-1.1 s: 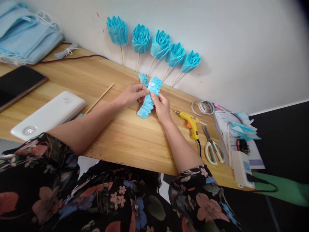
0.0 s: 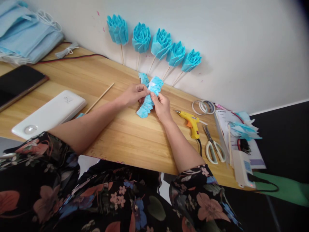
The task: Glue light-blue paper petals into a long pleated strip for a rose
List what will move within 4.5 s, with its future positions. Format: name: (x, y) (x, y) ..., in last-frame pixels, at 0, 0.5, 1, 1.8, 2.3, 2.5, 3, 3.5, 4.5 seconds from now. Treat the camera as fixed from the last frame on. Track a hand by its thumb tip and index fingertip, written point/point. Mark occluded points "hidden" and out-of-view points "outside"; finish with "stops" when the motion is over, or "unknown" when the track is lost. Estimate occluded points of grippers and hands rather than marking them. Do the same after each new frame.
light-blue pleated petal strip: (150, 95) (151, 92) (152, 92) (153, 90) (152, 89) (152, 89) (153, 89) stops
left hand: (151, 92)/(146, 96) (150, 83)/(144, 94) (152, 94)/(146, 95) (152, 94)/(147, 94) (149, 90)/(145, 92) (151, 88)/(145, 94) (149, 95)/(146, 95) (153, 88)/(145, 93) (151, 82)/(146, 94)

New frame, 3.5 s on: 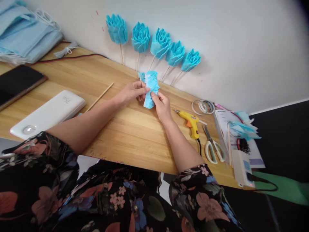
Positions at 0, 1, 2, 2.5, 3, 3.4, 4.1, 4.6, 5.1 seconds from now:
right hand: (151, 91)/(153, 101) (154, 90)/(153, 100) (152, 91)/(150, 99) (158, 88)/(151, 101) (158, 87)/(151, 99) (153, 89)/(150, 99) (158, 87)/(150, 98) (154, 89)/(150, 99) (154, 89)/(149, 98)

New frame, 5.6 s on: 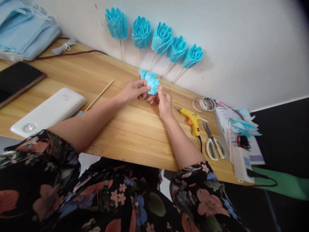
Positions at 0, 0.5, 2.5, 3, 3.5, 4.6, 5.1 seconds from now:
light-blue pleated petal strip: (152, 82) (154, 81) (159, 102) (161, 94) (152, 93) (152, 102) (171, 89)
left hand: (153, 88)/(146, 91) (154, 83)/(147, 92) (158, 89)/(165, 104) (146, 77)/(158, 93) (151, 78)/(150, 82) (155, 89)/(154, 89) (154, 82)/(154, 90)
right hand: (160, 85)/(151, 97) (158, 85)/(153, 95) (187, 77)/(159, 77) (164, 86)/(155, 93) (154, 89)/(151, 99) (156, 88)/(155, 85) (185, 72)/(186, 67)

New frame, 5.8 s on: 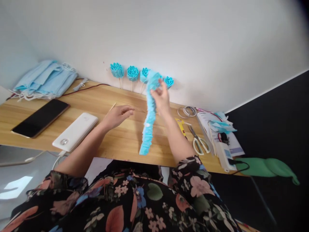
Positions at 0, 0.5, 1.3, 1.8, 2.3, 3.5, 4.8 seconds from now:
light-blue pleated petal strip: (151, 111) (144, 119) (144, 119) (144, 119) (144, 119) (142, 118) (152, 81)
wooden stick with blue tip: (112, 108) (110, 109) (125, 96) (123, 108) (119, 135) stops
left hand: (133, 111)/(135, 111) (111, 111)/(112, 110) (127, 93)/(124, 85) (129, 114)/(132, 112) (123, 134)/(124, 132) (122, 136)/(123, 136) (122, 137)/(124, 138)
right hand: (151, 89)/(158, 79) (152, 106)/(151, 101) (140, 120)/(136, 117) (143, 120)/(141, 123) (182, 121)/(179, 122) (147, 101)/(147, 101) (159, 66)/(161, 73)

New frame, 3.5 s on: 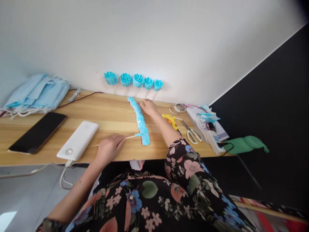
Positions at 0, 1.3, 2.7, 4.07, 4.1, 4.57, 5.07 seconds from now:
light-blue pleated petal strip: (140, 119) (145, 85) (141, 93) (139, 98) (141, 95) (167, 103) (146, 115)
wooden stick with blue tip: (120, 139) (122, 138) (121, 139) (128, 141) stops
left hand: (124, 138)/(124, 138) (124, 139)/(125, 140) (124, 139)/(125, 139) (130, 137)/(131, 138) stops
right hand: (141, 103)/(141, 103) (149, 71)/(150, 77) (151, 80)/(150, 80) (138, 92)/(140, 97) (142, 89)/(144, 94) (168, 73)/(170, 84) (140, 95)/(139, 99)

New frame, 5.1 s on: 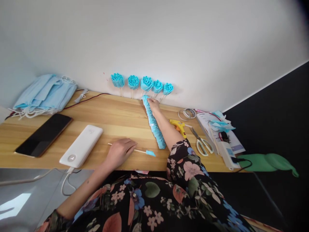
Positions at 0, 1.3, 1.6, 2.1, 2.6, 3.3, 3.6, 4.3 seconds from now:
light-blue pleated petal strip: (153, 122) (173, 113) (164, 103) (164, 102) (200, 90) (220, 91) (211, 92) (164, 100)
wooden stick with blue tip: (131, 150) (138, 114) (145, 116) (134, 117) (128, 116) (129, 118) stops
left hand: (135, 144)/(136, 146) (145, 116)/(146, 118) (153, 115)/(150, 123) (139, 107)/(144, 110) (132, 118)/(131, 111) (130, 116)/(131, 117) (131, 116)/(132, 118) (139, 110)/(142, 110)
right hand: (147, 98)/(145, 102) (181, 76)/(176, 82) (172, 78)/(165, 79) (171, 78)/(166, 82) (212, 78)/(207, 80) (232, 82)/(231, 77) (222, 80)/(224, 76) (169, 81)/(165, 82)

